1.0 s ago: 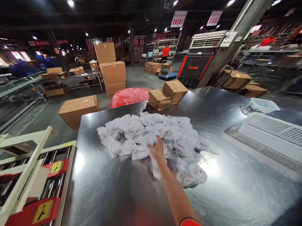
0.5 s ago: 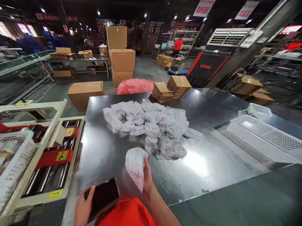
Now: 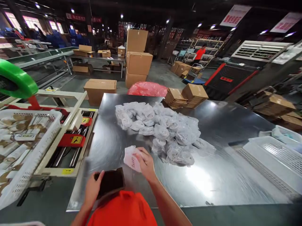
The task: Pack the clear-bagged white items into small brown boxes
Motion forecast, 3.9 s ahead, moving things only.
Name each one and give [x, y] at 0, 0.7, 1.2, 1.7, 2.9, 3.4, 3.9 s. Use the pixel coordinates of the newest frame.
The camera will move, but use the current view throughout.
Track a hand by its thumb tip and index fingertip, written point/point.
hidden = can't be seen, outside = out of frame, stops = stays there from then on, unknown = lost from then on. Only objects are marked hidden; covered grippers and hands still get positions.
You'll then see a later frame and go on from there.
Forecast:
clear-bagged white item: [133, 158] hidden hidden [116, 176] hidden hidden [116, 175]
small brown cardboard box: [110, 183] [118, 175] [118, 176] [119, 177] hidden hidden [116, 176]
left hand: [103, 170]/[102, 173] [104, 166]/[107, 170] unknown

